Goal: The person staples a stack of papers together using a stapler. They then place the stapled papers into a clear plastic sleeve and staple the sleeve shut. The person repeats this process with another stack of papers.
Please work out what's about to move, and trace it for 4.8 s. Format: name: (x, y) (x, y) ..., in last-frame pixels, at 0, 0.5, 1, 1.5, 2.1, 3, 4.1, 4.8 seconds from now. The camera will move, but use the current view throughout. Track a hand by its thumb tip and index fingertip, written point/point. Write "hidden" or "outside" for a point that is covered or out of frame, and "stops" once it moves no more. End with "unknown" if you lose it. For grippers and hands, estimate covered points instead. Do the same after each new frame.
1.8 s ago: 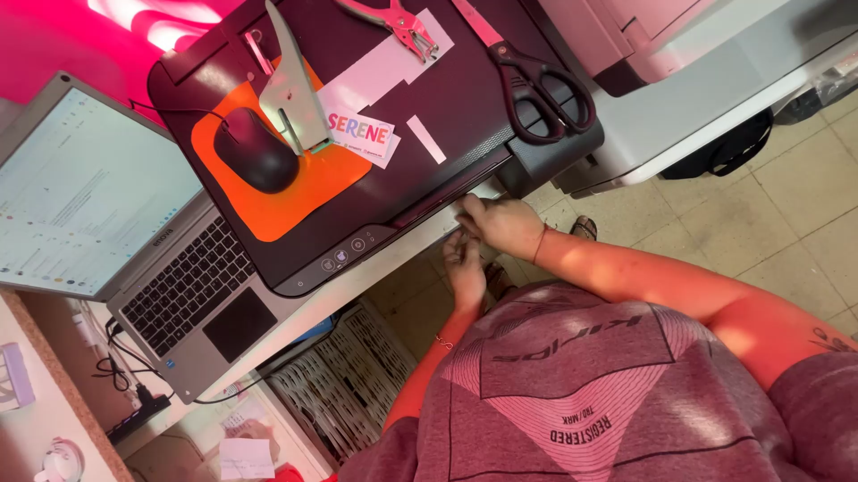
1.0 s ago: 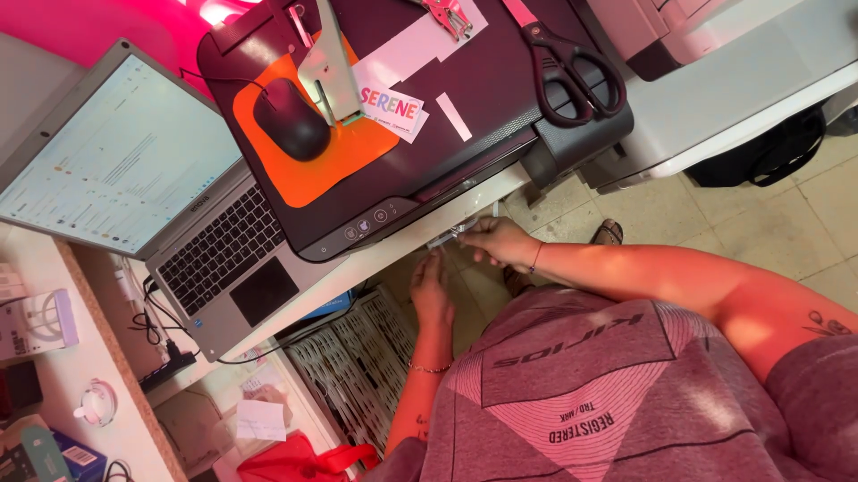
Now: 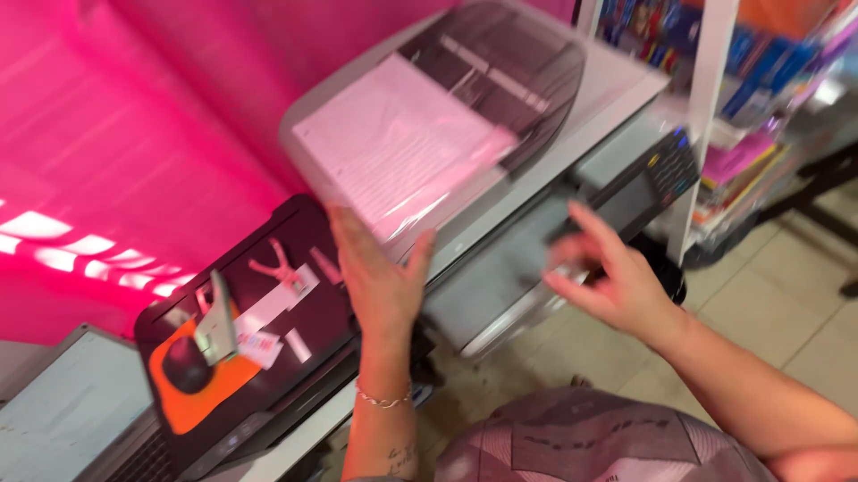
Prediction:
lined paper stack in clear plastic sleeve: (399, 145) (426, 131) (530, 148) outside outside outside outside outside
left hand: (431, 236)/(340, 205) (422, 210)/(377, 185) (544, 239)/(513, 204) outside outside outside outside outside
right hand: (550, 283)/(571, 205) (522, 128)/(531, 45) (637, 160)/(636, 113) outside outside outside outside outside

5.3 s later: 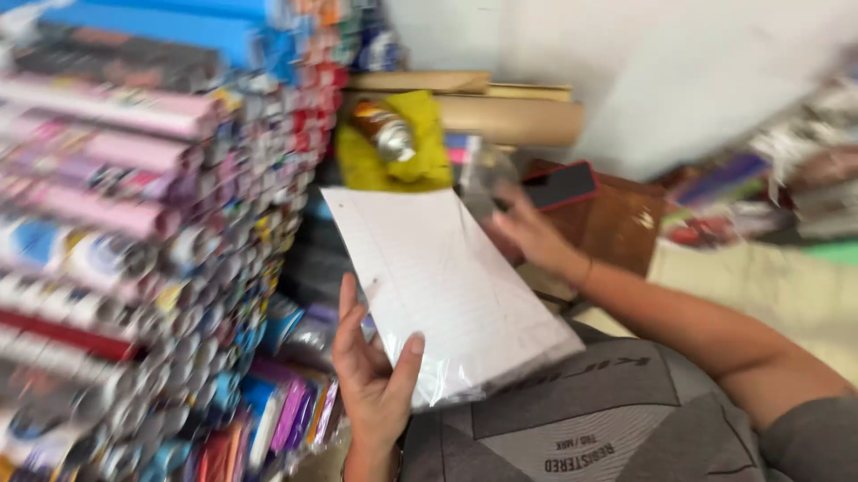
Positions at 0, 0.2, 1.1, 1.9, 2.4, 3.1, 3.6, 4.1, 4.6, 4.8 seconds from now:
lined paper stack in clear plastic sleeve: (440, 295) (506, 261) (608, 220) (622, 209) (604, 208) (603, 211) (602, 212) (602, 215) (609, 213) (609, 213)
left hand: (417, 344)/(365, 312) (477, 296)/(447, 249) (573, 254)/(571, 219) (600, 278)/(610, 270) (610, 268)/(601, 270) (599, 273)/(589, 274) (601, 272)/(589, 271) (588, 271)/(562, 260) (584, 275)/(601, 283) (584, 280)/(598, 282)
right hand: (497, 218)/(496, 191) (544, 269)/(558, 222) (647, 233)/(675, 198) (638, 271)/(627, 224) (629, 267)/(636, 236) (619, 271)/(623, 250) (617, 272)/(631, 243) (617, 274)/(629, 241) (617, 301)/(602, 290) (616, 297)/(599, 289)

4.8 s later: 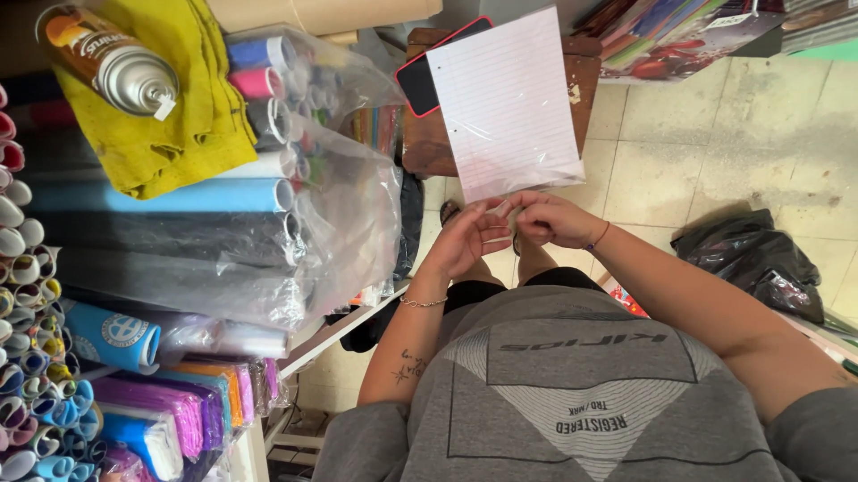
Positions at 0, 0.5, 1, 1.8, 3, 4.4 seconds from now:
left hand: (481, 205)/(501, 200) (495, 212)/(498, 211) (490, 212)/(494, 203) (483, 216)/(482, 214) (490, 227)/(475, 207) (472, 188)/(457, 169)
right hand: (520, 218)/(502, 210) (522, 212)/(502, 206) (526, 207)/(503, 205) (514, 210)/(502, 216) (519, 249)/(508, 195) (495, 184)/(502, 168)

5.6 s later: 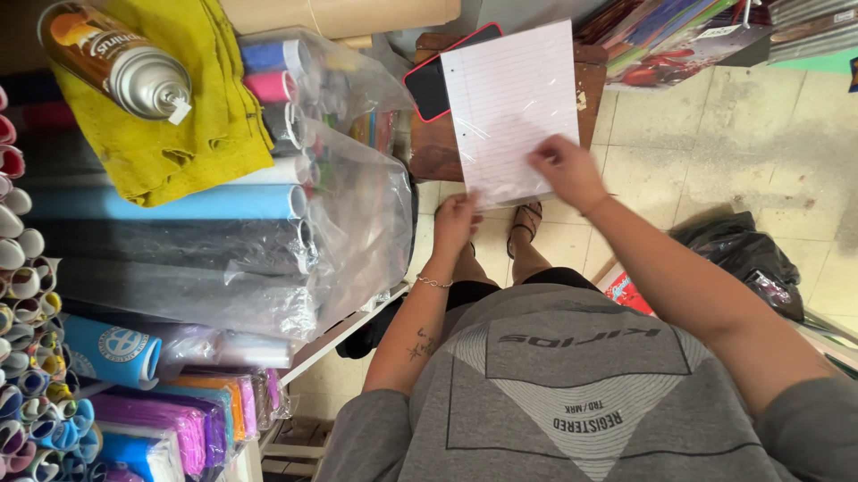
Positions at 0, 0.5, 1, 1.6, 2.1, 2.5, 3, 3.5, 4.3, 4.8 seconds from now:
lined paper stack in clear plastic sleeve: (512, 114) (518, 112) (526, 114) (526, 132) (534, 150) (518, 168) (517, 170) (528, 166) stops
left hand: (480, 192)/(472, 197) (486, 205)/(477, 198) (462, 208)/(456, 194) (482, 232)/(480, 221) (523, 235)/(518, 220) (415, 249)/(370, 218) (474, 275)/(449, 235) (521, 298)/(494, 259) (525, 292)/(496, 256) (329, 319)/(259, 330)
right hand: (526, 160)/(533, 152) (568, 193)/(575, 194) (584, 208)/(611, 212) (577, 205)/(583, 176) (611, 230)/(606, 201) (616, 225)/(618, 197) (559, 237)/(558, 204) (603, 247)/(597, 217) (607, 251)/(600, 220) (578, 250)/(575, 217)

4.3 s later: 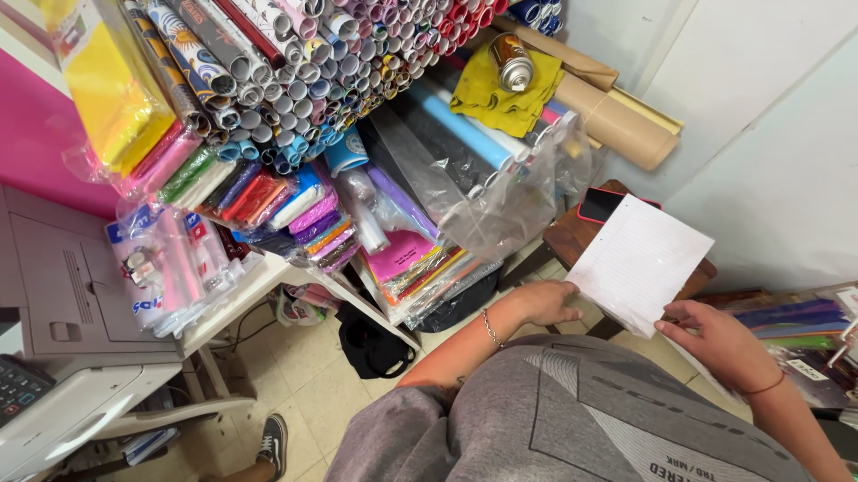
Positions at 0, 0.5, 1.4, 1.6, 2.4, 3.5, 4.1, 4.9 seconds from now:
left hand: (581, 315)/(574, 293) (474, 213)/(444, 182) (541, 323)/(539, 314) (505, 347)/(506, 332) outside outside outside outside
right hand: (659, 328)/(664, 317) (641, 310)/(649, 303) (616, 338)/(620, 327) (569, 348)/(571, 329) outside outside outside outside

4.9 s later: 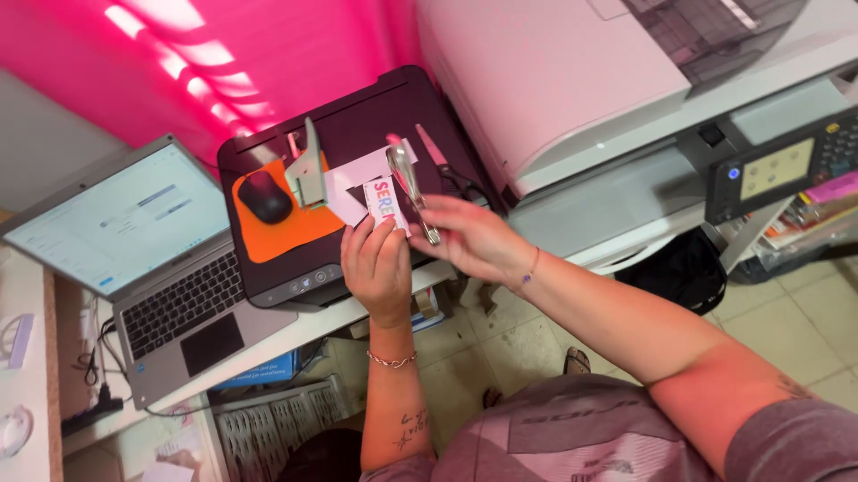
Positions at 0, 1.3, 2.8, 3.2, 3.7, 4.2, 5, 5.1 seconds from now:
mint green plier stapler: (307, 167) (704, 148) outside outside outside outside outside outside
metal hole punch pliers: (410, 190) outside outside outside outside outside hidden hidden
white SERENE label cards: (385, 204) outside hidden hidden hidden hidden hidden hidden
left hand: (400, 226)/(404, 229) (708, 192)/(708, 197) outside outside outside outside outside outside
right hand: (423, 213)/(412, 201) outside outside outside outside outside outside outside

